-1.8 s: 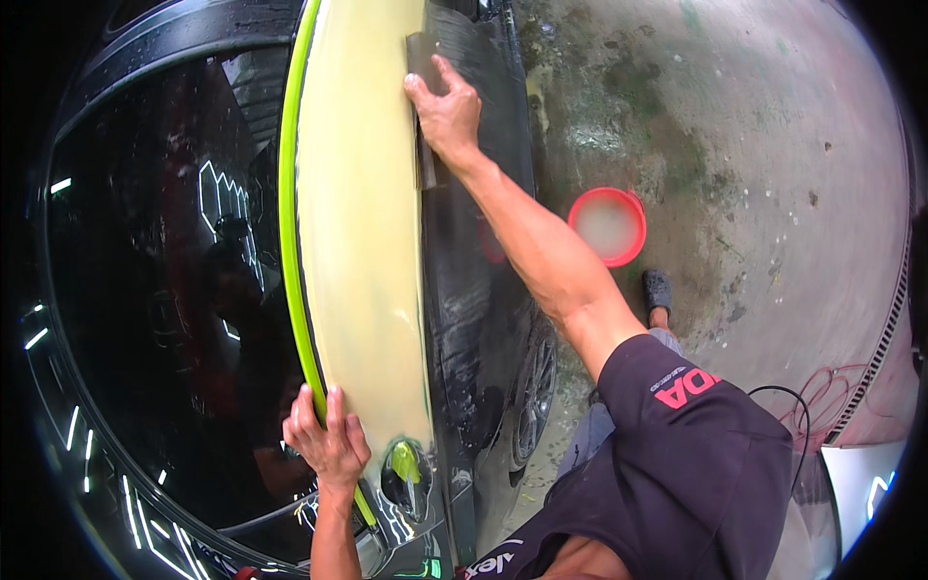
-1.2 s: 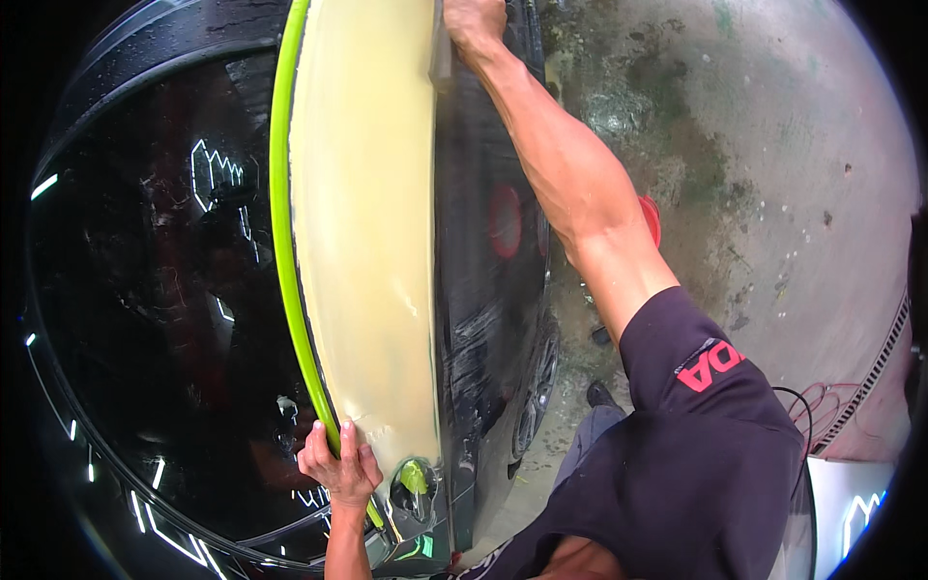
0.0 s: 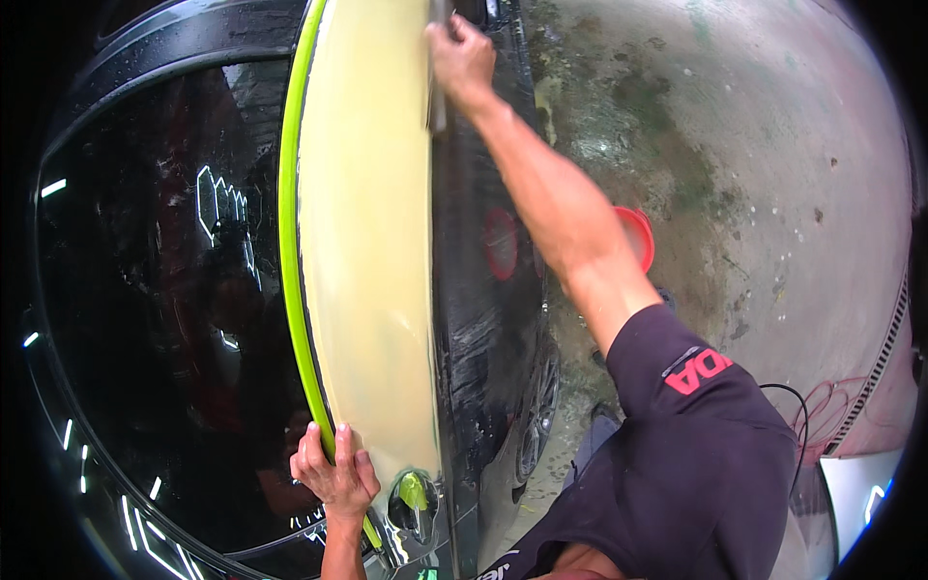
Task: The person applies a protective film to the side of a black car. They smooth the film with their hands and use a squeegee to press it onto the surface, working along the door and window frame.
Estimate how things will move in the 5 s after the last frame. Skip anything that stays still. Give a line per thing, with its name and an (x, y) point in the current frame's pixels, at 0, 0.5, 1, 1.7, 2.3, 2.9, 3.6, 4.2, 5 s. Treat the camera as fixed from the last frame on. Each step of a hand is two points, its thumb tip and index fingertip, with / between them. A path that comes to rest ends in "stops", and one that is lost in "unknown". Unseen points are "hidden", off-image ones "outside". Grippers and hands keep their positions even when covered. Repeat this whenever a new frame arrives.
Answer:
long dark sanding block: (438, 65) (437, 208) (432, 170) (435, 207) (438, 405) (445, 440) (435, 70) (498, 319) (641, 296)
left hand: (355, 452)/(339, 424) (348, 441)/(332, 412) (350, 442)/(333, 414) (350, 441)/(333, 412) (344, 418)/(328, 389) (343, 423)/(328, 395) (354, 452)/(340, 425) (419, 391)/(421, 345) (409, 258)/(415, 209)
right hand: (433, 24)/(447, 20) (435, 174)/(449, 153) (424, 132)/(451, 112) (419, 141)/(447, 105) (427, 401)/(445, 366) (432, 429)/(449, 400) (426, 33)/(449, 23) (490, 315)/(502, 278) (647, 271)/(654, 259)

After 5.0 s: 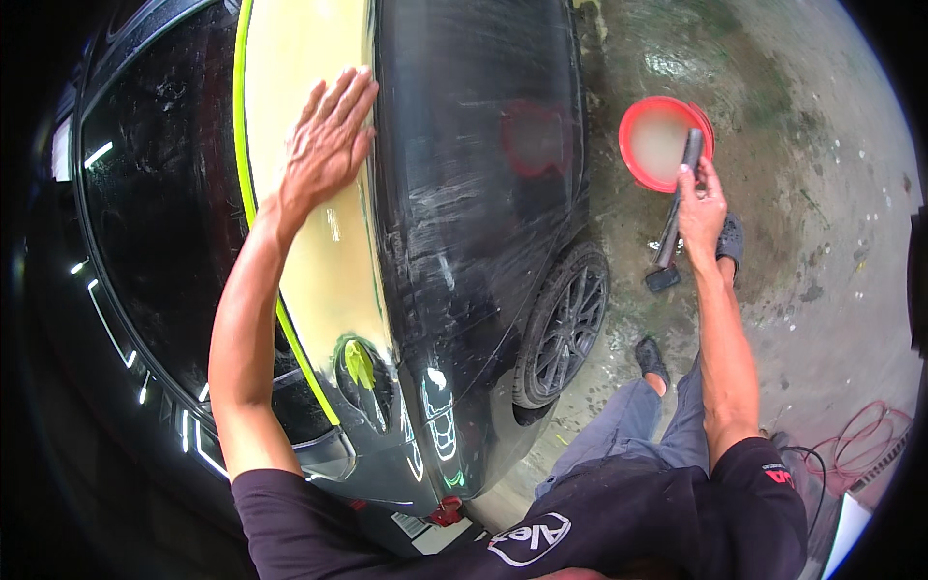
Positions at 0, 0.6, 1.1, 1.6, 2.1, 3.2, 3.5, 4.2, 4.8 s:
long dark sanding block: (679, 199) (644, 235) (634, 245) (585, 254) (394, 272) (381, 126) (385, 230) (389, 143) outside
left hand: (367, 126)/(372, 81) (384, 307)/(384, 264) (360, 158)/(366, 118) (361, 250)/(373, 214) (328, 306)/(318, 264) (325, 315)/(317, 265) (328, 317)/(318, 269) (330, 317)/(320, 270) (340, 337)/(332, 295)
right hand: (683, 166)/(697, 156) (647, 206)/(663, 194) (634, 216)/(650, 201) (581, 225)/(599, 203) (375, 255)/(403, 215) (357, 101)/(382, 69) (366, 207)/(384, 171) (367, 120)/(400, 85) outside

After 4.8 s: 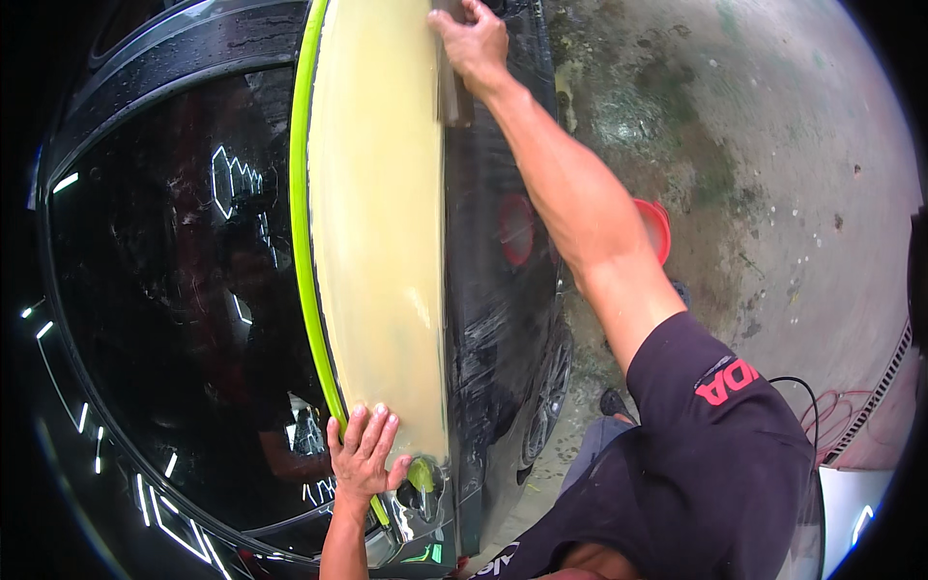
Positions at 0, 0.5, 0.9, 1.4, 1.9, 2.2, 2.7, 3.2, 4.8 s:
long dark sanding block: (450, 58) (451, 164) (476, 378) (594, 317) (585, 410) (592, 416) (557, 456) (560, 495) (588, 447)
left hand: (404, 455)/(390, 419) (410, 449)/(395, 413) (430, 428)/(402, 398) (595, 347)/(574, 321) (594, 423)/(574, 408) (602, 436)/(579, 423) (575, 470)/(548, 463) (572, 505)/(550, 499) (614, 450)/(584, 449)
right hand: (430, 18)/(456, 8) (432, 132)/(454, 107) (467, 369)/(486, 335) (591, 301)/(607, 293) (649, 221)/(646, 230) (538, 246)/(520, 252) (403, 29)/(445, 26) (405, 281)/(447, 251) (429, 416)/(392, 394)

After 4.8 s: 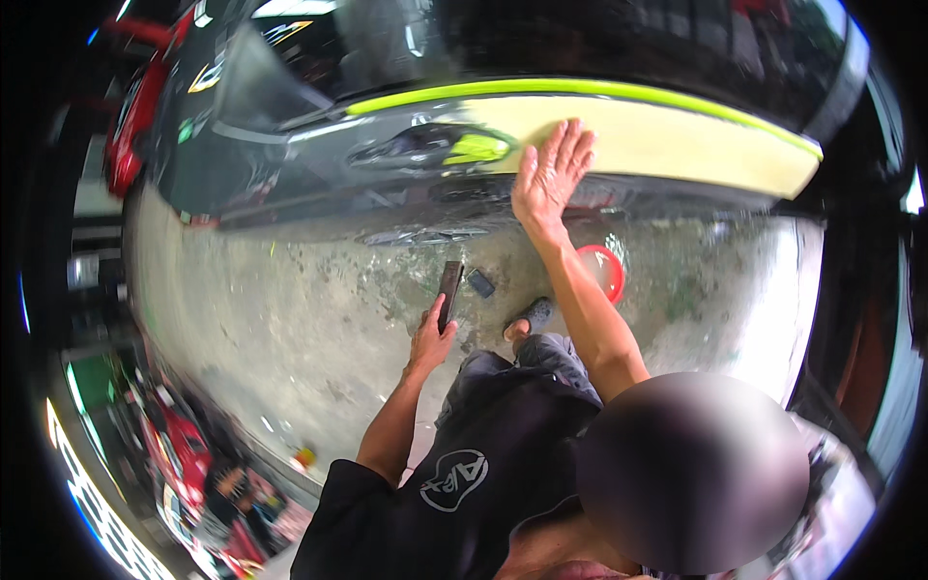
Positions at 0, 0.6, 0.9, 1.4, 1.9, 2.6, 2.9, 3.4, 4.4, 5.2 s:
long dark sanding block: (447, 299) (510, 355) (562, 372) (680, 320) (623, 323) (595, 313) (628, 276) (556, 412) (655, 398) (692, 378)
yellow-green cloth: hidden hidden hidden hidden hidden (615, 297) (635, 261) (563, 104) (768, 167) (703, 254)
left hand: (456, 325)/(442, 295) (511, 365)/(498, 337) (559, 380)/(550, 348) (682, 307)/(667, 292) (617, 313)/(605, 311) (584, 306)/(571, 308) (615, 270)/(594, 257) (550, 407)/(527, 403) (647, 400)/(626, 403) (683, 378)/(664, 376)
right hand: (534, 153)/(570, 125) (492, 309)/(491, 286) (544, 327)/(545, 299) (665, 272)/(663, 264) (616, 286)/(611, 279) (619, 290)/(611, 288) (631, 239)/(616, 251) (572, 135)/(545, 117) (774, 189)/(763, 177) (705, 262)/(695, 242)

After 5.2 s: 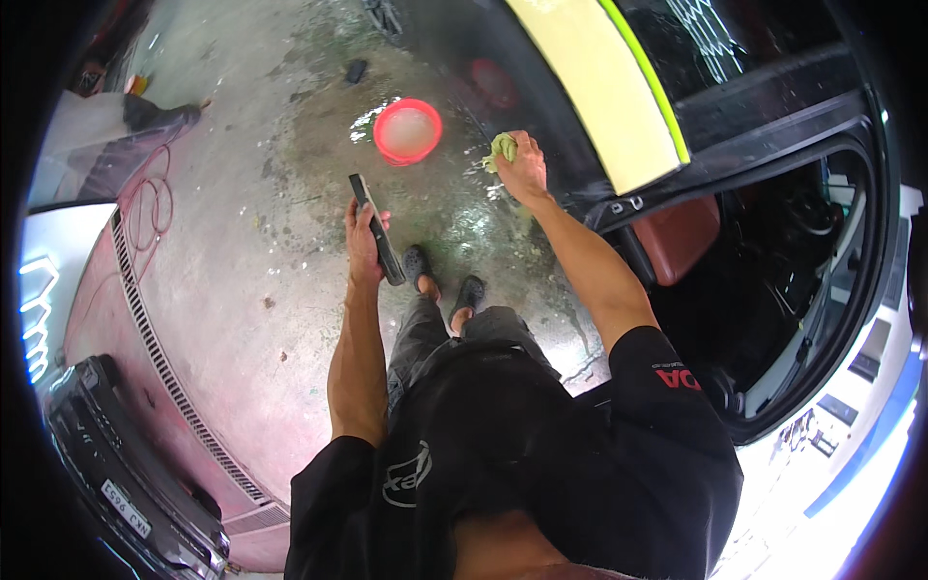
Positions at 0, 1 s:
long dark sanding block: (377, 229) (508, 237)
left hand: (369, 205)/(362, 197) (506, 181)/(520, 189)
right hand: (497, 156)/(508, 132) (512, 170)/(511, 160)

